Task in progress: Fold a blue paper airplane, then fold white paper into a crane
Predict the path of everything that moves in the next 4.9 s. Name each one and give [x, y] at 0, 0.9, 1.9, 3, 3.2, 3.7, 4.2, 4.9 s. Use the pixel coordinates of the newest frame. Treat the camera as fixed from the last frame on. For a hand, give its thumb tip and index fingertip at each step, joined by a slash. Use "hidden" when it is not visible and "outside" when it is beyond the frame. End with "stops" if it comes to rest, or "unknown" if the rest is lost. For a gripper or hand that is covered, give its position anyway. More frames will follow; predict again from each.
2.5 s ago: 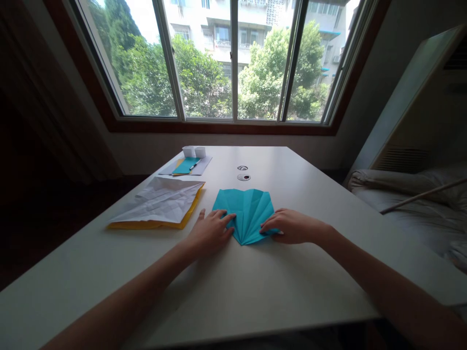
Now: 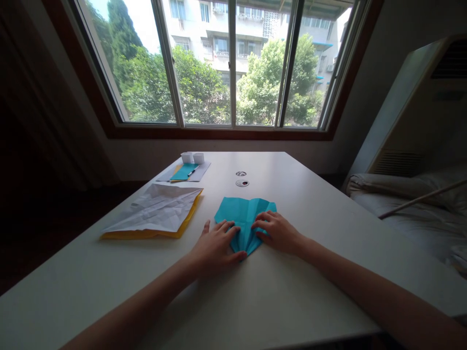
blue folded paper sheet: [246, 222] [249, 215] [252, 214] [253, 215] [251, 215] [252, 213] [254, 216] [259, 266]
left hand: [246, 253]/[242, 229] [245, 260]/[255, 251] [248, 258]/[255, 253] [247, 260]/[255, 255] [246, 261]/[255, 255] [247, 260]/[254, 254] [244, 250]/[246, 244] [240, 245]/[242, 230]
right hand: [257, 234]/[251, 230] [260, 233]/[250, 231] [253, 234]/[255, 226] [279, 212]/[279, 202] [272, 214]/[265, 209] [261, 237]/[253, 239] [264, 236]/[258, 233] [259, 229]/[254, 221]

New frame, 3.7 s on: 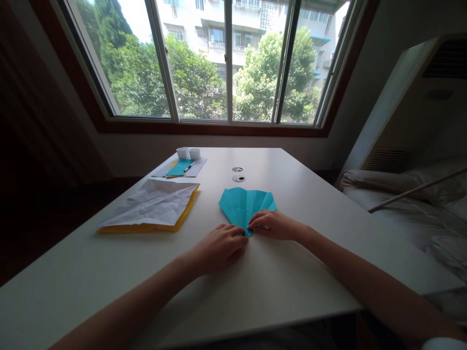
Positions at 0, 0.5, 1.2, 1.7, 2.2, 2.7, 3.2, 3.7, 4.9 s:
blue folded paper sheet: [247, 207] [248, 209] [254, 255] [254, 255] [235, 250] [235, 251] [232, 253] [232, 254] [238, 259]
left hand: [242, 250]/[249, 245] [239, 241]/[241, 235] [236, 237]/[237, 222] [235, 237]/[241, 225] [219, 225]/[234, 220] [234, 231]/[237, 220] [234, 231]/[236, 221] [234, 231]/[239, 222] [239, 236]/[247, 229]
right hand: [255, 229]/[248, 231] [258, 228]/[253, 225] [254, 222]/[248, 214] [261, 216]/[259, 212] [256, 223]/[256, 220] [256, 224]/[254, 219] [245, 248]/[242, 234] [245, 252]/[241, 242] [240, 208]/[248, 206]

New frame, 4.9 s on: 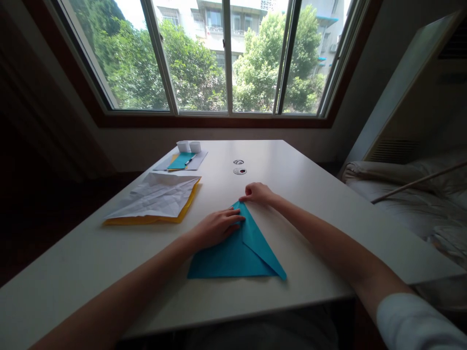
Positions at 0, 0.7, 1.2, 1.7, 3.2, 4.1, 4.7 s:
blue folded paper sheet: [239, 248] [239, 249] [239, 248] [239, 248] [239, 248] [251, 228] [253, 205]
left hand: [239, 226]/[247, 220] [240, 227]/[243, 213] [239, 227]/[241, 214] [240, 227]/[248, 219] [240, 227]/[249, 221] [234, 213]/[227, 218] [237, 224]/[241, 222]
right hand: [240, 200]/[248, 197] [239, 202]/[250, 198] [240, 213]/[254, 208] [245, 248]/[260, 233] [280, 281]/[287, 252] [251, 217]/[255, 214] [258, 232]/[247, 217]

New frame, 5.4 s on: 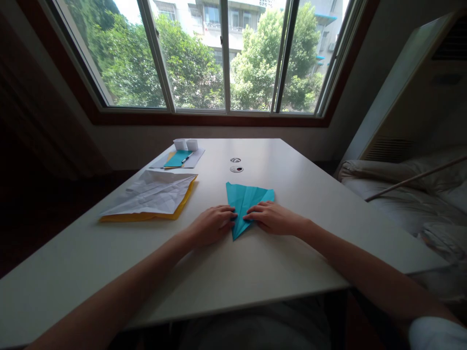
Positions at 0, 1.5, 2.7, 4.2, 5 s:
blue folded paper sheet: [247, 204] [240, 206] [249, 207] [245, 207] [258, 231]
left hand: [233, 222]/[239, 216] [238, 235]/[241, 236] [243, 249]/[247, 252] [243, 245]/[243, 248] [231, 225]/[235, 227]
right hand: [256, 222]/[245, 221] [247, 221]/[245, 216] [266, 189]/[274, 192] [262, 204]/[258, 194] [254, 221]/[257, 220]

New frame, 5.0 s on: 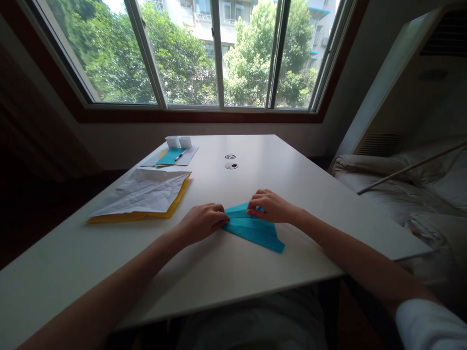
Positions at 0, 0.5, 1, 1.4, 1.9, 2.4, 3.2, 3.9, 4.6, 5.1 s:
blue folded paper sheet: [253, 226] [258, 234] [258, 229] [257, 227] [257, 229] [250, 208] [247, 214] [246, 211] [248, 214] [248, 216]
left hand: [225, 221]/[229, 223] [229, 224]/[234, 226] [229, 224]/[233, 224] [228, 221]/[228, 223] [230, 221]/[228, 221] [221, 212]/[224, 214] [216, 213]/[222, 216] [228, 232]/[233, 231] [231, 252]/[248, 239] [228, 265]/[248, 239]
right hand: [249, 216]/[252, 215] [253, 224]/[255, 209] [256, 210]/[264, 201] [256, 203]/[262, 200] [259, 213]/[265, 206] [256, 192]/[257, 189] [252, 210]/[248, 208] [260, 204]/[252, 206] [251, 208]/[242, 204] [247, 209]/[241, 196]

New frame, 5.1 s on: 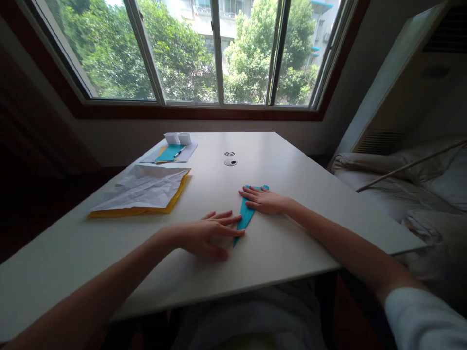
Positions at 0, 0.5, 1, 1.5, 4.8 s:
left hand: [226, 259]/[246, 234] [217, 258]/[238, 244] [230, 225]/[237, 229] [235, 231]/[236, 225] [210, 210]/[211, 210]

